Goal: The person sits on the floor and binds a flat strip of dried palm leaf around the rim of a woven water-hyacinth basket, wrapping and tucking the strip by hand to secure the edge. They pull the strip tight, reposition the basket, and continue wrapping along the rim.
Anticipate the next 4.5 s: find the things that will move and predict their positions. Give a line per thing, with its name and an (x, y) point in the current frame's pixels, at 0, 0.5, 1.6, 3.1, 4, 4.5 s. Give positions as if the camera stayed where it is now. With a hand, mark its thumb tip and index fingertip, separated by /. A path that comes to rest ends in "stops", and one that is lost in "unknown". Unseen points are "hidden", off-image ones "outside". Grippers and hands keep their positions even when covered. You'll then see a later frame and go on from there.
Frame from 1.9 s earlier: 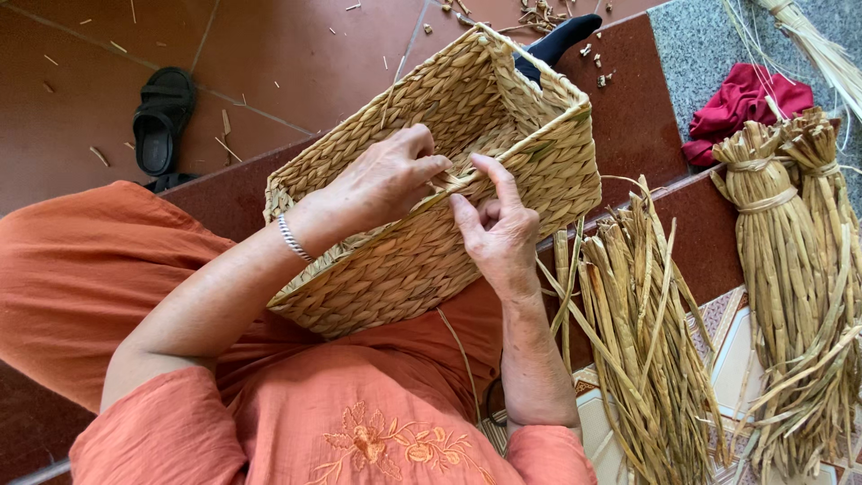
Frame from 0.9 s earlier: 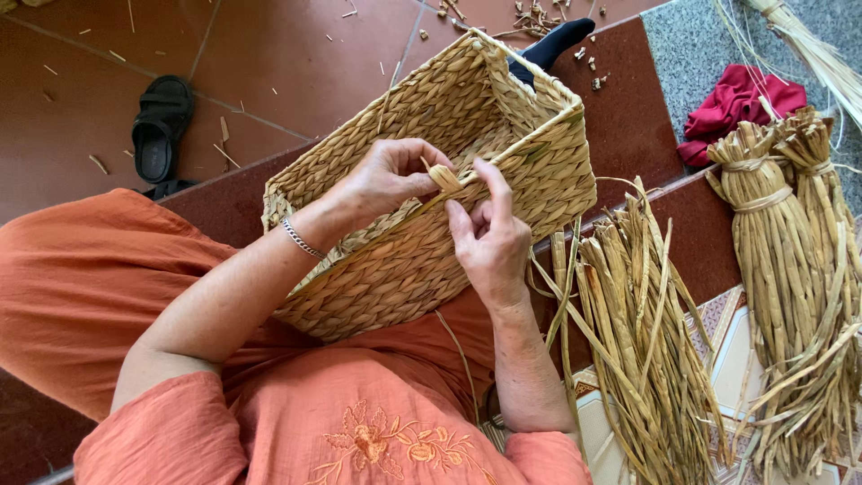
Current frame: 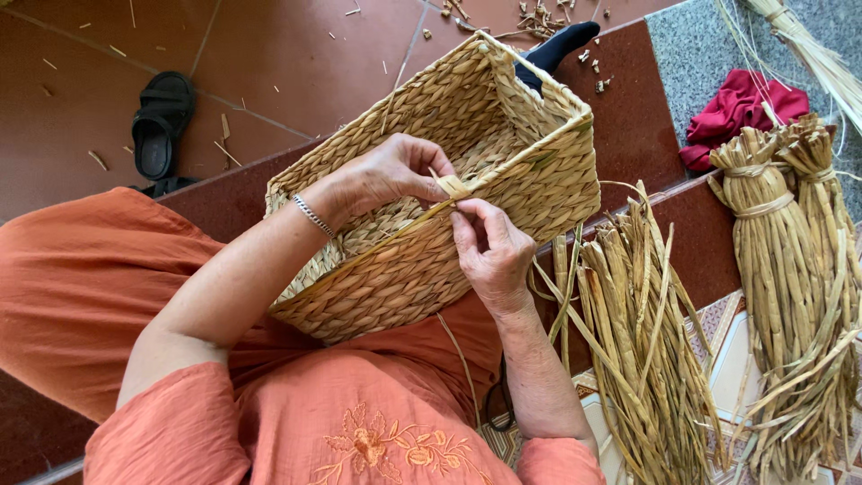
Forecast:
short dried leaf strip: (451, 186) (451, 191) (447, 214) (445, 196) (450, 195) (452, 195)
left hand: (451, 194)/(456, 183) (436, 196)/(451, 174) (445, 212)/(432, 208) (441, 197)/(439, 187) (438, 192)/(447, 186) (446, 192)/(452, 183)
right hand: (455, 211)/(465, 202) (450, 210)/(459, 208) (444, 225)/(450, 244) (457, 214)/(448, 208) (463, 219)/(457, 210) (470, 224)/(458, 210)

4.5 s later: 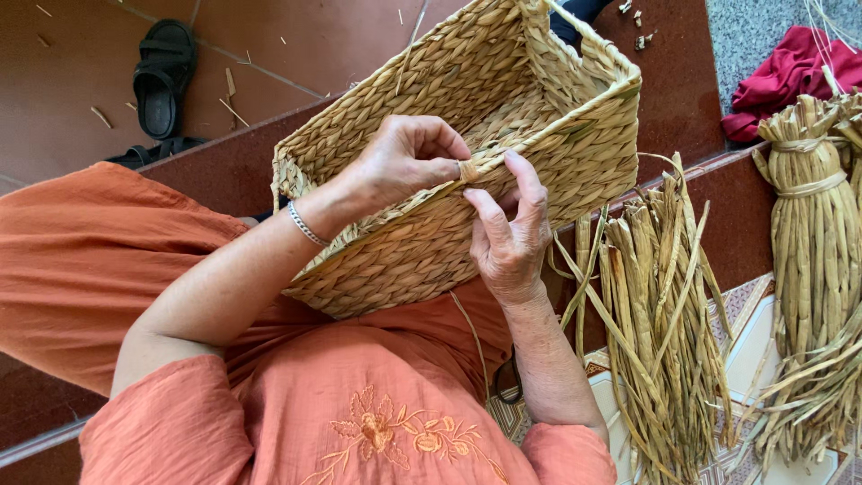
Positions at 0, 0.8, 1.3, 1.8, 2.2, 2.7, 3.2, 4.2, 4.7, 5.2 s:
woven rectangular basket: (455, 155) (461, 156) (459, 155) (461, 155) (465, 159) (477, 183) (468, 204) (499, 241) stops
short dried leaf strip: (466, 170) (469, 168) (470, 170) (463, 181) (467, 202) (446, 199) (419, 210) (501, 278) stops
thin greenish leaf strip: (590, 267) (590, 267) (590, 267) (590, 267) (590, 267) (590, 267) (590, 267) (569, 315) (524, 342) (523, 368)
left hand: (460, 166)/(466, 157) (467, 169)/(467, 167) (463, 172)/(466, 171) (452, 177)/(457, 183) (469, 183)/(462, 178) (442, 196)/(431, 196) (438, 194)/(417, 202) (530, 363)/(540, 340) (542, 353)/(546, 342) (536, 355)/(546, 342)
right hand: (483, 201)/(471, 187) (491, 200)/(483, 178) (477, 197)/(487, 182) (471, 194)/(481, 189) (467, 215)/(486, 214) (451, 222)/(459, 236) (516, 277)/(509, 273) (585, 360)/(573, 358) (547, 361)/(548, 359) (605, 416)/(619, 403)

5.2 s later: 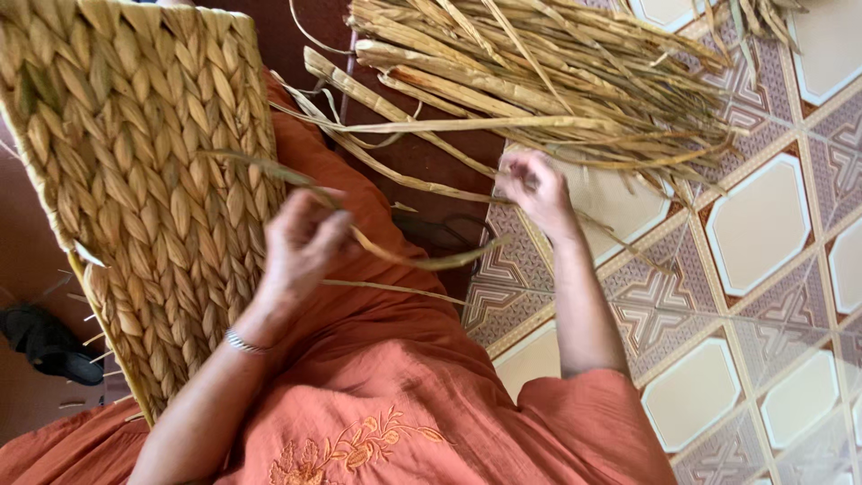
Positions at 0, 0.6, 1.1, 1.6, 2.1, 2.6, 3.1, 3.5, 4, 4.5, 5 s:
long flat leaf strip: (485, 124) (410, 75) (318, 139) (248, 167) (116, 252) (224, 317) (257, 336) (339, 247) (313, 327) (338, 328) (358, 304)
thin greenish leaf strip: (357, 236) (419, 259) (386, 259) (386, 259) (386, 259) (386, 259) (386, 259) (386, 259) (386, 259) (386, 259) (436, 231)
dark metal scissors: (442, 236) (442, 236) (442, 236) (442, 236) (442, 236) hidden hidden hidden hidden (457, 244) (476, 208)
left hand: (345, 217)/(344, 197) (416, 185)/(408, 169) (265, 148)/(276, 145) outside outside (63, 321)/(27, 326) (287, 248)/(283, 246) (321, 258)/(321, 260) (315, 228)/(309, 227) (313, 218)/(316, 209) (319, 213)/(325, 209)
right hand: (491, 179)/(489, 155) (468, 129)/(473, 129) (410, 192)/(409, 202) (390, 229)/(388, 233) (359, 188)/(350, 184) (320, 221)/(335, 216) (316, 198)/(312, 161) (344, 156)/(349, 151) (378, 169)/(364, 185) (460, 258)/(457, 231) (465, 240)/(470, 200)

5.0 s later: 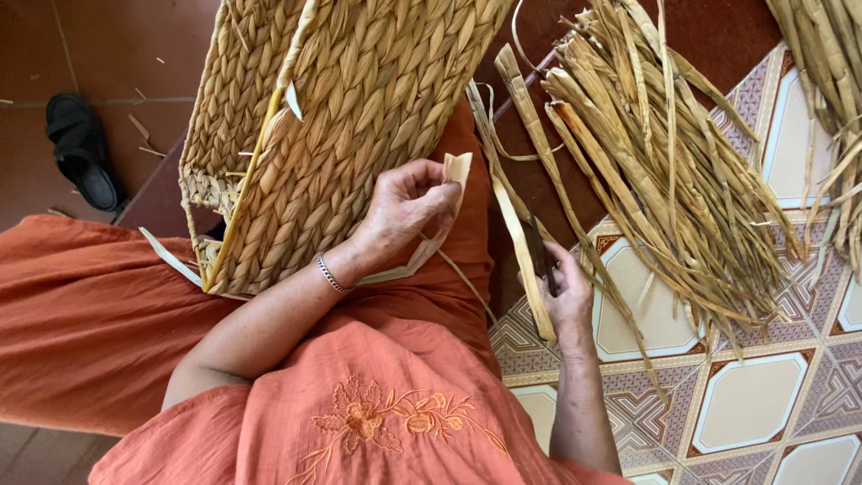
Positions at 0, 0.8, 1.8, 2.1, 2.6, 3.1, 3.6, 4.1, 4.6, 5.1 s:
long flat leaf strip: (397, 273) (407, 274) (414, 273) (412, 274) (413, 275) (415, 276) (413, 268) (276, 281) (519, 212) (448, 228)
thin greenish leaf strip: (523, 256) (483, 171) stops
dark metal scissors: (539, 253) (498, 248) (487, 251) (487, 257) (484, 258) (485, 262) (539, 214) (525, 205) stops
left hand: (451, 187)/(454, 186) (459, 194)/(463, 194) (467, 205)/(469, 204) (465, 206)/(464, 215) (462, 209)/(462, 214) (468, 219)/(462, 228) (467, 200)/(469, 210) (509, 211)/(504, 209) (409, 240)/(400, 240) (383, 240)/(380, 239)
right hand: (524, 275)/(546, 245) (468, 259)/(502, 207) (462, 258)/(493, 199) (462, 262)/(488, 211) (462, 272)/(492, 202) (465, 274)/(495, 211) (528, 227)/(558, 190) (524, 197)/(514, 199) (723, 156)/(724, 158) (499, 176)/(485, 153)

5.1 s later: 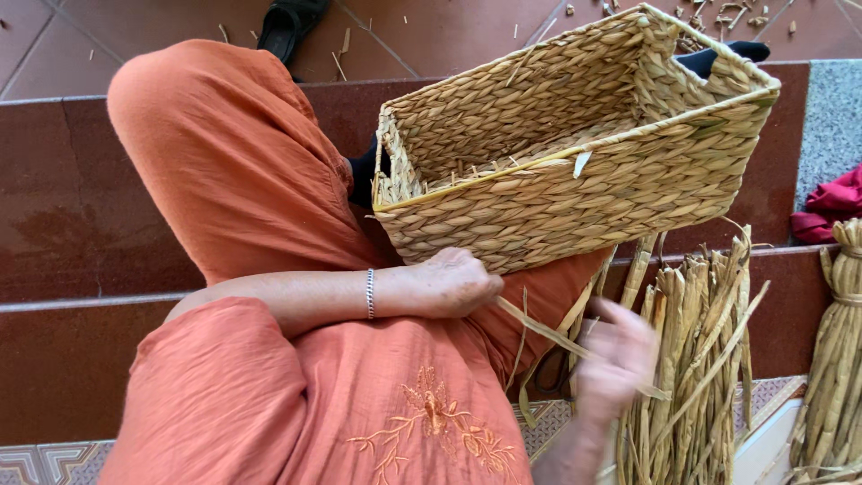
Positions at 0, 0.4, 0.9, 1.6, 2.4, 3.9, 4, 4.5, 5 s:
woven rectangular basket: (572, 145) (572, 145) (588, 123) (577, 122) stops
long flat leaf strip: (545, 330) (601, 329) (636, 299) (637, 268) (634, 271) (640, 253) (646, 264) (583, 182) (550, 200)
left hand: (488, 296)/(484, 293) (509, 248)/(504, 237) (563, 174)/(599, 123) (578, 125)/(570, 118) (571, 130)/(583, 110) (547, 114)/(549, 120) (548, 116)/(551, 122) (562, 128)/(568, 118) (569, 133)/(559, 123)
right hand: (607, 327)/(614, 305) (525, 259)/(535, 243) (605, 177)/(607, 180) (600, 145)/(600, 160) (589, 135)/(594, 151) (584, 135)/(592, 148) (591, 137)/(592, 146) (573, 181)/(588, 190) (536, 204)/(549, 223)

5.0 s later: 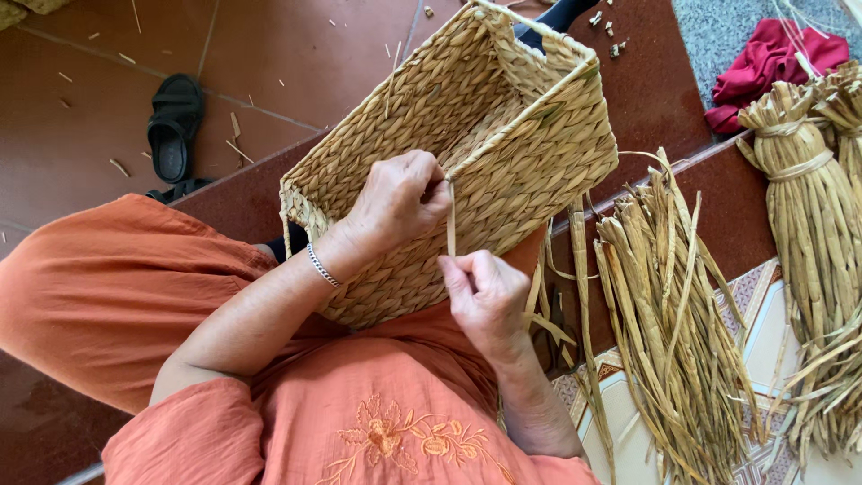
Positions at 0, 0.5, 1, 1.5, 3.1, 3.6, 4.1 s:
woven rectangular basket: (448, 162) (452, 173) (450, 169) (432, 142) (445, 108) (444, 106) (445, 113)
long flat leaf strip: (453, 249) (407, 277) (418, 256) (466, 226) (307, 56) (401, 71) (399, 52)
left hand: (446, 183)/(433, 179) (443, 228)/(441, 186) (433, 160)/(444, 180) (457, 93)/(485, 127) outside (452, 114)/(451, 105) (463, 133)/(464, 123)
right hand: (442, 259)/(459, 271) (410, 300)/(415, 283) (490, 244)/(553, 217) (502, 159)/(537, 122) (492, 138)/(497, 91) (481, 130)/(500, 86) (485, 144)/(494, 141)

